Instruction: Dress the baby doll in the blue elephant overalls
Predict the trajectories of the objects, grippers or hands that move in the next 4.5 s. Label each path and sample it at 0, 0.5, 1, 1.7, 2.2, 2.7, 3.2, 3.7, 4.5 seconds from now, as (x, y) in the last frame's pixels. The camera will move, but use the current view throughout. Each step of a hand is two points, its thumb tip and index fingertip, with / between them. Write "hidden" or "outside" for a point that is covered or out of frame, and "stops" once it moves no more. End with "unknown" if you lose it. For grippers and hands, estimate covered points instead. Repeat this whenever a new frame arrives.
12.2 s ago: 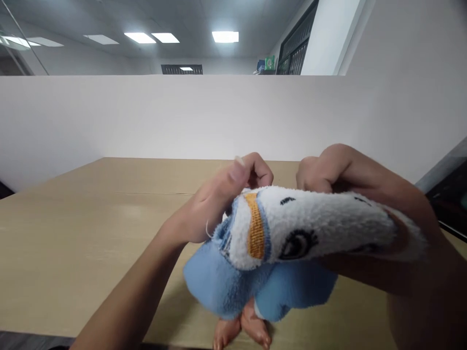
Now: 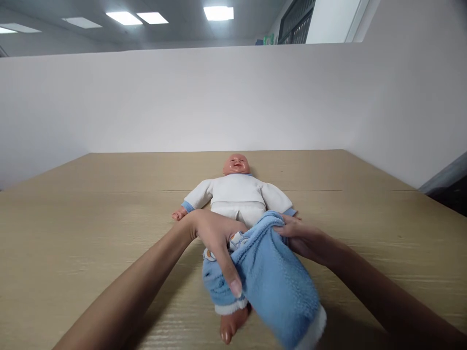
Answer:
blue elephant overalls: (261, 269) (257, 277) (248, 263) (243, 253) (257, 305) (265, 306) (265, 301) (257, 270) (250, 256)
left hand: (225, 299)/(254, 287) (234, 277)/(252, 267) (227, 267)/(246, 252) (231, 260)/(244, 247) (253, 293)/(272, 271) (268, 318)/(264, 269) (260, 313)/(267, 267) (252, 280)/(260, 261) (219, 232)/(222, 232)
right hand: (276, 230)/(266, 231) (284, 269)/(264, 258) (297, 284)/(274, 283) (261, 235)/(253, 227) unknown

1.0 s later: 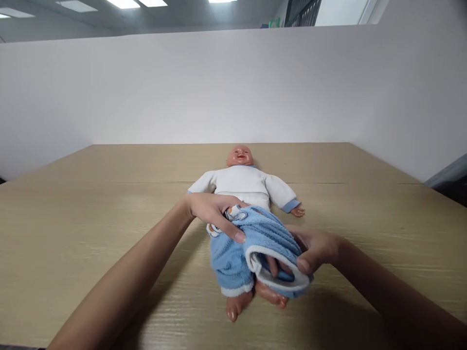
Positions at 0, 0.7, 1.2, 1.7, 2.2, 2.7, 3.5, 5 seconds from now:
blue elephant overalls: (252, 249) (247, 240) (261, 287) (267, 289) (268, 284) (260, 257) (253, 244) (240, 233)
left hand: (232, 252)/(250, 239) (236, 246)/(248, 234) (258, 276)/(275, 257) (271, 299)/(266, 256) (263, 295)/(270, 254) (256, 265)/(263, 247) (223, 221)/(226, 221) (218, 196)/(215, 203)
right hand: (300, 268)/(277, 268) (265, 223)/(257, 216) unknown

